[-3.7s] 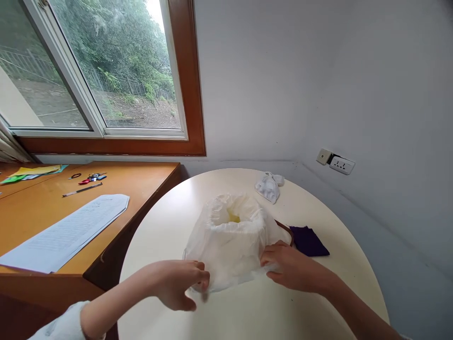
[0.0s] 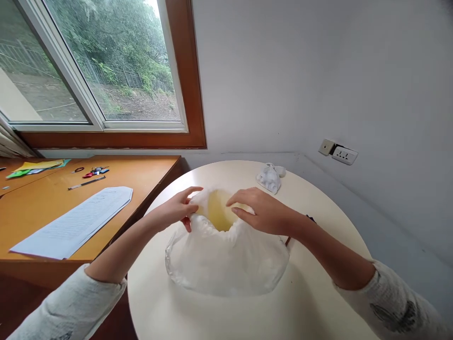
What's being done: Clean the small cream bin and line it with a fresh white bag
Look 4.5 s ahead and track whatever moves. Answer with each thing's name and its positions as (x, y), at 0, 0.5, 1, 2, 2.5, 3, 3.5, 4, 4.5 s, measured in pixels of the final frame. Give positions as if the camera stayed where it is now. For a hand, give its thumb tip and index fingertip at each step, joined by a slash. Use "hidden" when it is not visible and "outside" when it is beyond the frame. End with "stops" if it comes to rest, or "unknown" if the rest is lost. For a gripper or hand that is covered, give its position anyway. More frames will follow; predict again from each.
small cream bin: (222, 229) (220, 233) (221, 232) (223, 231) (231, 219) (231, 219) (230, 233) (226, 214) (227, 216)
large white plastic bin bag: (226, 247) (220, 260) (221, 253) (217, 242) (218, 241) (220, 241) (221, 242) (222, 243) (223, 246)
left hand: (202, 207)/(206, 190) (205, 252)/(210, 211) (203, 258)/(210, 223) (223, 262)/(211, 273) (227, 269)/(218, 275) (225, 259)/(217, 265) (222, 257)/(214, 265) stops

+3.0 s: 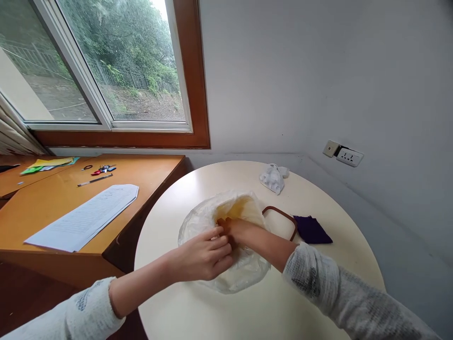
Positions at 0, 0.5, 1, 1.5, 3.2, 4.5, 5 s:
small cream bin: (235, 217) (233, 230) (230, 212) (231, 214) (227, 212) (223, 198) (223, 198)
large white plastic bin bag: (224, 238) (225, 238) (226, 240) (227, 242) (226, 230) (218, 220) (218, 220)
brown square bin rim: (279, 225) (279, 225) (279, 225) (279, 225) (279, 225) (239, 169) (224, 182)
left hand: (229, 255)/(221, 261) (226, 254)/(218, 260) (224, 253)/(217, 259) (224, 252)/(218, 259) (221, 221)/(196, 185) (203, 174)/(200, 153) (209, 190)/(212, 170)
right hand: (220, 243)/(216, 236) (221, 226)/(219, 224) (228, 237)/(226, 237) (231, 235)/(228, 229) (242, 218)/(250, 186) (253, 191)/(249, 193) (238, 199)/(235, 201)

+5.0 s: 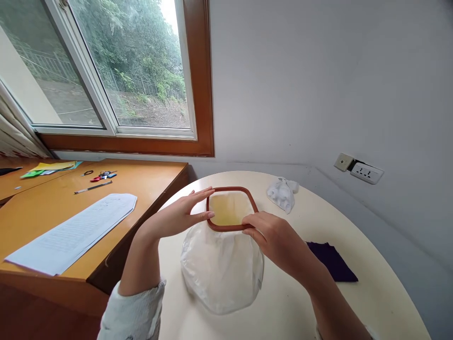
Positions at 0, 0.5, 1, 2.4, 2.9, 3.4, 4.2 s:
left hand: (214, 215)/(217, 189) (216, 216)/(221, 197) (215, 225)/(218, 200) (215, 226)/(220, 192) unknown
right hand: (248, 228)/(244, 231) (248, 226)/(243, 229) (245, 231)/(245, 234) (250, 214)/(245, 194) unknown

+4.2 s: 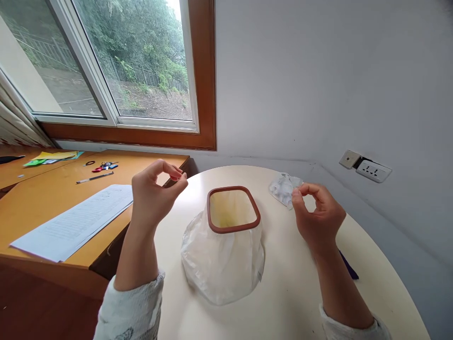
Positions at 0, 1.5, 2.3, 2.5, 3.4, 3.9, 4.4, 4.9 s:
small cream bin: (232, 230) (232, 230) (237, 231) (257, 236) (362, 243) (365, 241) (361, 238) (361, 238)
large white plastic bin bag: (224, 253) (224, 253) (231, 253) (250, 259) (345, 264) (347, 261) (334, 238) (328, 234)
brown square bin rim: (234, 210) (234, 210) (238, 207) (261, 212) (368, 215) stops
dark purple cloth: (348, 267) (348, 267) (331, 257) (335, 258) (386, 310) (379, 320) (367, 314) (367, 313)
left hand: (185, 176)/(179, 181) (197, 191)/(174, 146) (229, 233)/(224, 217) (253, 237)/(243, 224) (387, 248)/(359, 232) (386, 256)/(356, 208) (357, 307)/(363, 291) (359, 287)/(348, 272)
right hand: (297, 191)/(296, 195) (452, 225)/outside (331, 270)/(325, 251) (342, 275)/(329, 258) (373, 328)/(354, 299) outside/(358, 312) (369, 285)/(354, 276) (379, 289)/(356, 268)

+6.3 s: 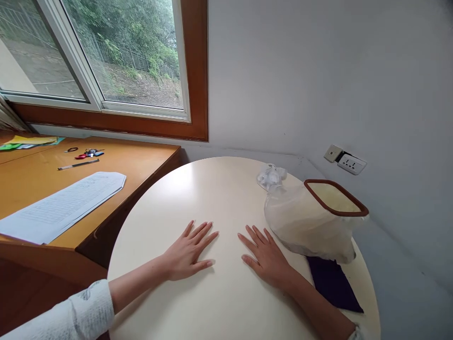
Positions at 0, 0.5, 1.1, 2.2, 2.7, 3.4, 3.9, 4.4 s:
small cream bin: (329, 218) (329, 218) (323, 217) (221, 209) (226, 205) (222, 213) (223, 213) (225, 210)
large white plastic bin bag: (311, 225) (311, 225) (303, 223) (216, 227) (218, 226) (225, 232) (225, 235) (227, 230)
brown square bin rim: (335, 197) (335, 197) (334, 197) (222, 196) (232, 188) (320, 203) (307, 220) (319, 234)
left hand: (210, 263)/(219, 233) (221, 229)/(223, 225) (216, 221)/(214, 222) unknown

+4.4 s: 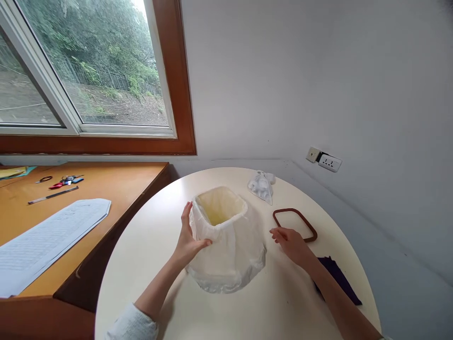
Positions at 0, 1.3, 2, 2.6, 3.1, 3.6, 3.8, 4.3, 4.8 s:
small cream bin: (221, 225) (221, 228) (221, 228) (221, 228) (229, 228) (246, 216) stops
large white plastic bin bag: (225, 245) (222, 216) (225, 208) (211, 246) (194, 240) (182, 236) (178, 235) (190, 256) (186, 235)
left hand: (213, 238)/(191, 203) (168, 194)/(176, 195) (136, 208)/(142, 202) (190, 284)/(216, 247) unknown
right hand: (273, 229)/(270, 238) (279, 198)/(264, 191) (311, 197)/(301, 199) outside (240, 227)/(238, 216) (254, 220)/(257, 219) (257, 219)/(259, 218) (255, 218)/(256, 216) (256, 219)/(256, 215)

